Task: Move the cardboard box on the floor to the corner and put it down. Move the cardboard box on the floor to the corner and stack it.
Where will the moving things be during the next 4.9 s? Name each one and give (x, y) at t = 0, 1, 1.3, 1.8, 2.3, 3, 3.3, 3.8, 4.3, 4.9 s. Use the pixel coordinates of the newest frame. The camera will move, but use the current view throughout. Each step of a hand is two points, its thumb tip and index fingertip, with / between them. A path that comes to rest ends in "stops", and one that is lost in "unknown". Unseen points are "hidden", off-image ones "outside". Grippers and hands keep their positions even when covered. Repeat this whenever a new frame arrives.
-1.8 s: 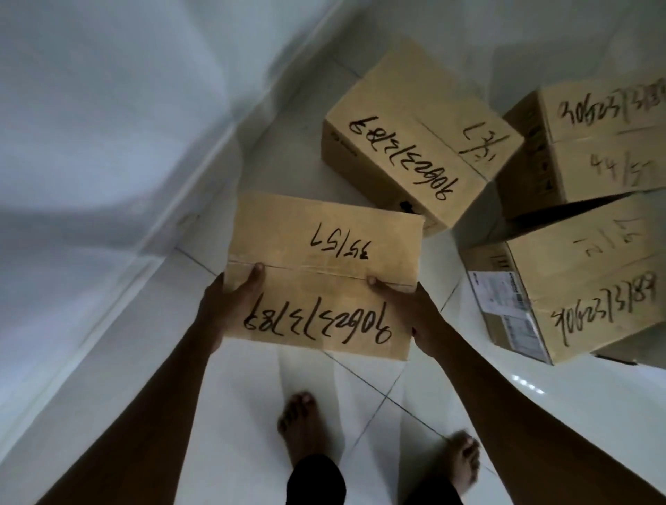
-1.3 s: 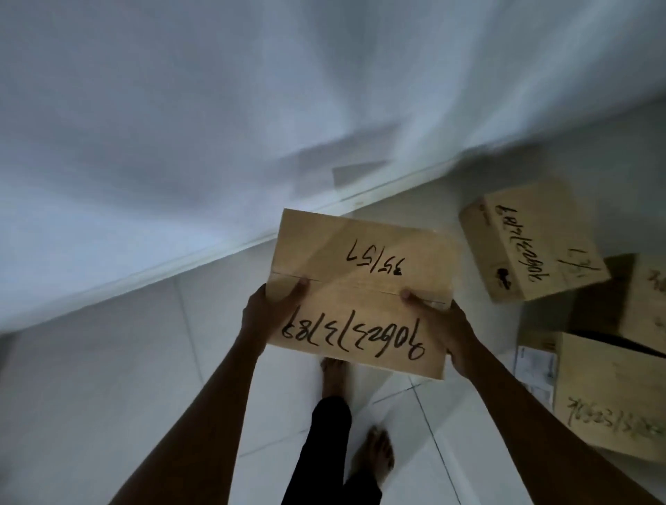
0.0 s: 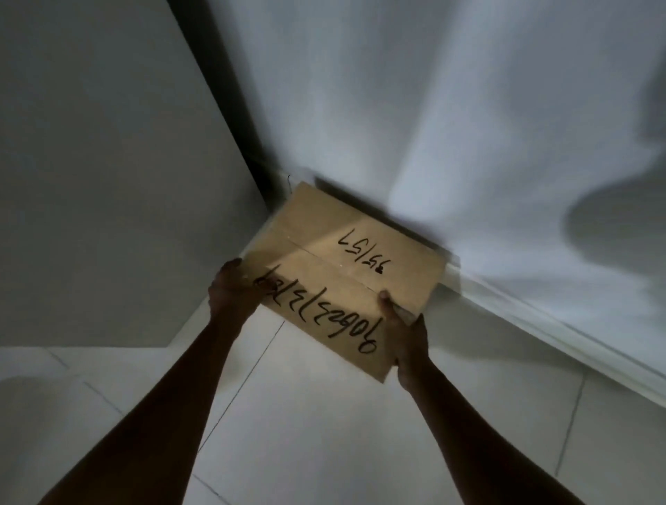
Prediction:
cardboard box marked 35/57: (341, 279) (269, 231) (269, 231) (269, 231) (269, 231) (269, 231) (269, 231) (269, 231) (269, 231) hidden
cardboard box marked 21/57: outside outside outside outside outside hidden hidden hidden hidden (318, 246)
left hand: (287, 283)/(251, 269) outside outside unknown
right hand: (377, 292)/(393, 293) outside outside unknown

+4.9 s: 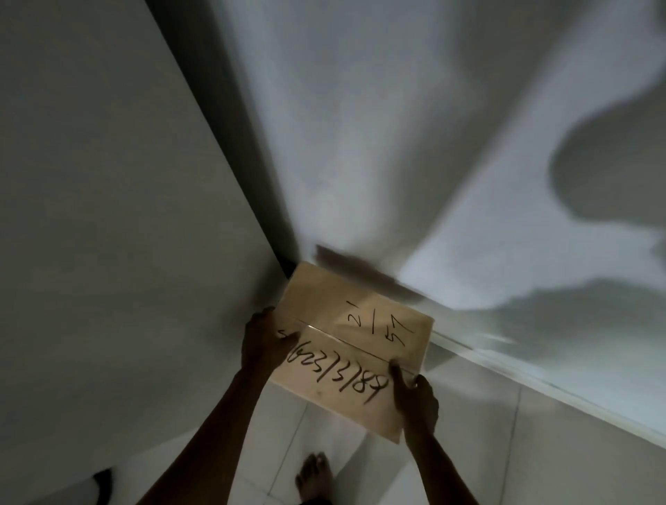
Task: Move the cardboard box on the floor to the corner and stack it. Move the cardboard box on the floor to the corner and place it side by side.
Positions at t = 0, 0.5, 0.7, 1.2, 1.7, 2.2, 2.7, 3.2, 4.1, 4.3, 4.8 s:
cardboard box marked 21/57: (349, 349) (334, 324) (332, 324) (337, 319) stops
left hand: (303, 333)/(280, 312) (295, 329)/(282, 303) (307, 334)/(290, 306) outside/(599, 388) unknown
right hand: (391, 360)/(400, 376) (377, 334)/(386, 348) (375, 335)/(387, 348) outside unknown

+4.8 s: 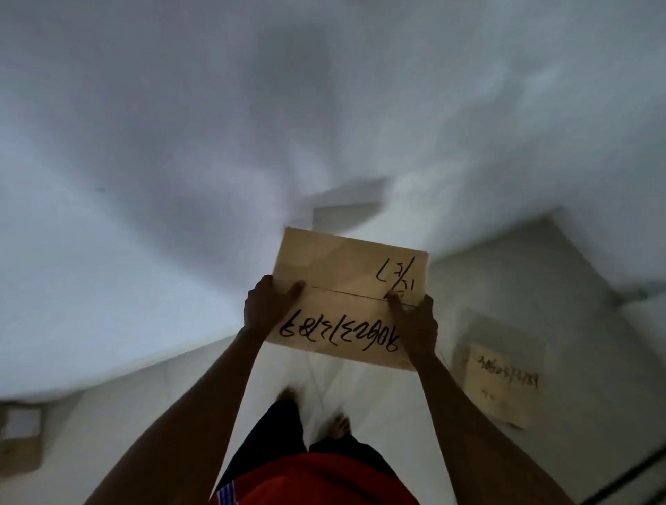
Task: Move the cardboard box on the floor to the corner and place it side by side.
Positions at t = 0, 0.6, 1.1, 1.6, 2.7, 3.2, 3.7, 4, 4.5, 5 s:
cardboard box marked 15/57: (349, 298) (83, 420) outside outside (66, 423) (62, 423) stops
left hand: (296, 282)/(273, 288) outside outside outside (29, 457)/(10, 444) (22, 452)/outside outside outside outside/(10, 419) (242, 426)/(252, 379)
right hand: (386, 293)/(407, 297) (93, 399)/(144, 373) outside/(0, 452) outside/(23, 426) (80, 409)/(100, 400) (76, 410)/(102, 396) outside outside (78, 501)/(154, 473) (329, 496)/(374, 494)

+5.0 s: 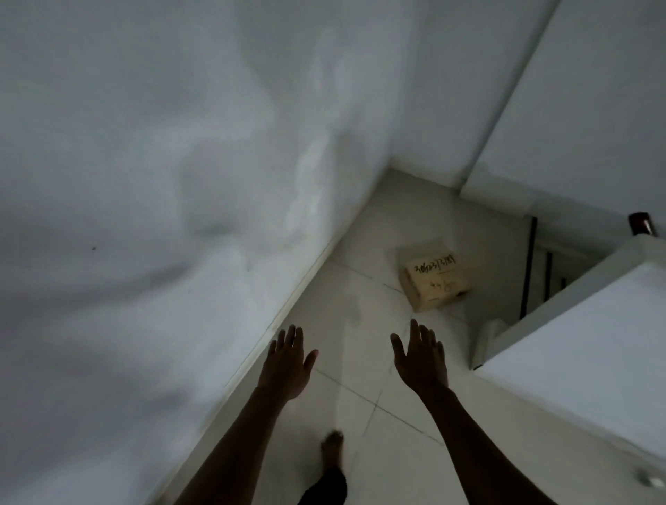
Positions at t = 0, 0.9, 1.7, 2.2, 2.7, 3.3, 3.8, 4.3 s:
cardboard box marked 44/57: (435, 280) (435, 280) (431, 290) (431, 295) (409, 245) (350, 264) (307, 372) outside
left hand: (318, 343)/(300, 320) (434, 236)/(418, 228) (425, 264)/(411, 265) (424, 267)/(411, 267) (403, 209)/(385, 213) (357, 245)/(339, 267) (323, 405)/(306, 433) outside
right hand: (397, 332)/(418, 319) (481, 246)/(494, 245) (455, 260)/(466, 263) (455, 262)/(463, 270) (446, 198)/(454, 208) (387, 203)/(393, 208) (333, 301)/(339, 299) (228, 496)/(252, 423)

